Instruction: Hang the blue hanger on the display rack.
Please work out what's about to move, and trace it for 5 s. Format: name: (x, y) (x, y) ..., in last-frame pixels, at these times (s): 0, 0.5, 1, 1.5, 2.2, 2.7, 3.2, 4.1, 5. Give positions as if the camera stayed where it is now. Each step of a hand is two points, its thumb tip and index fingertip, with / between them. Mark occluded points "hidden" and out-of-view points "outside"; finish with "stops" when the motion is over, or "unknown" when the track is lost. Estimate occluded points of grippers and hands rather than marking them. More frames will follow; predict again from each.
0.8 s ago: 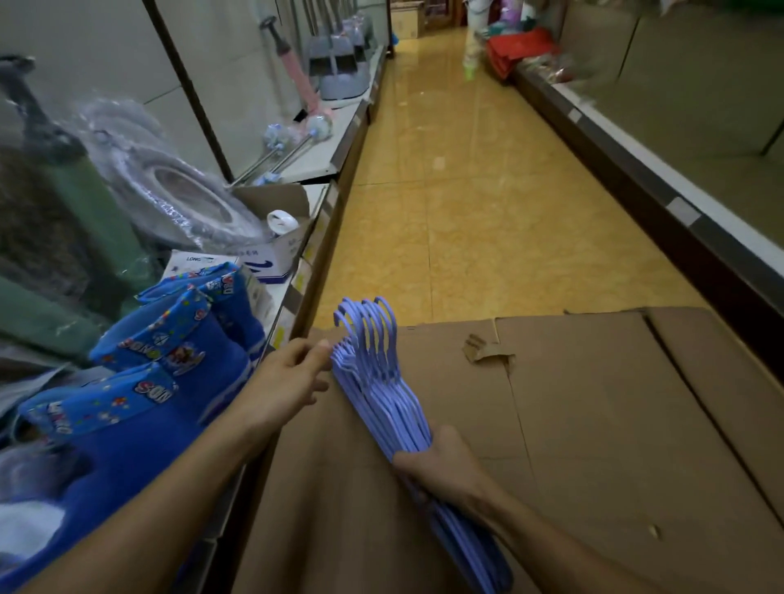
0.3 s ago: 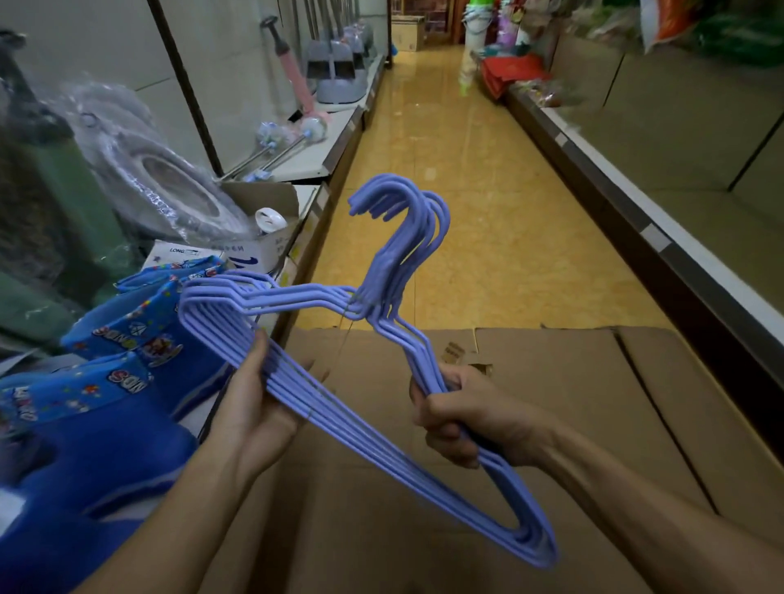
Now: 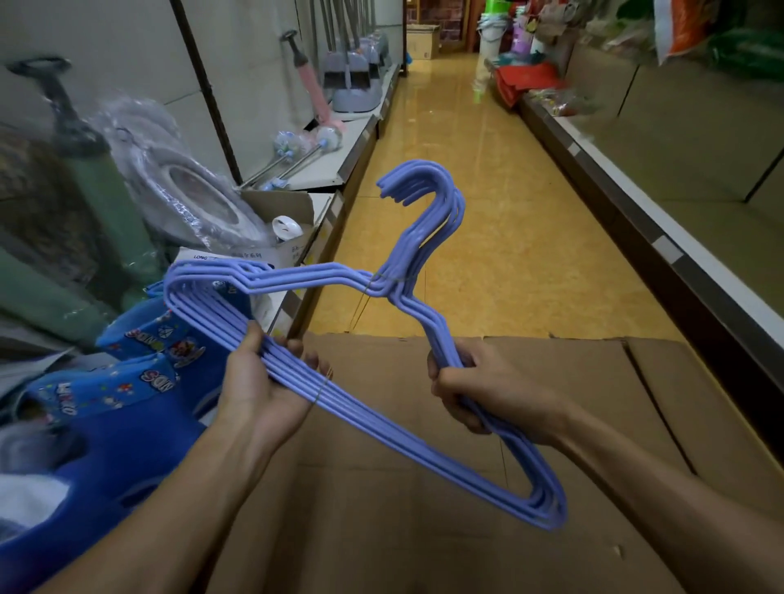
bundle of blue-violet hangers: (370, 339) outside hidden hidden hidden hidden hidden hidden hidden
left hand: (259, 319)/(282, 342) outside unknown
right hand: (435, 390)/(435, 379) outside unknown

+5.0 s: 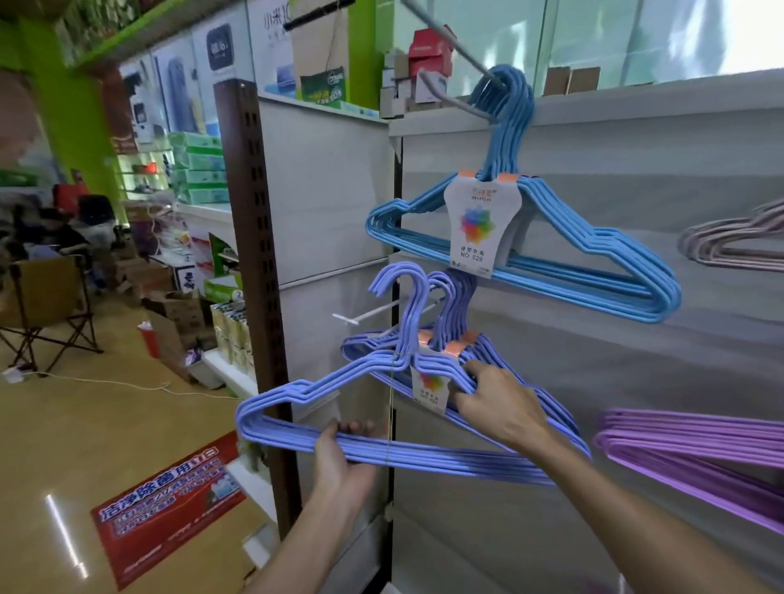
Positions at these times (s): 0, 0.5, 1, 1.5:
bundle of blue-violet hangers: (398, 397) (416, 391) (421, 381) (421, 389)
left hand: (349, 421)/(348, 430) (372, 401)/(368, 400) (385, 371)/(393, 372) (385, 389)/(385, 393)
right hand: (452, 387)/(457, 387) (451, 392)/(463, 382) (458, 398)/(466, 392) (450, 406)/(473, 377)

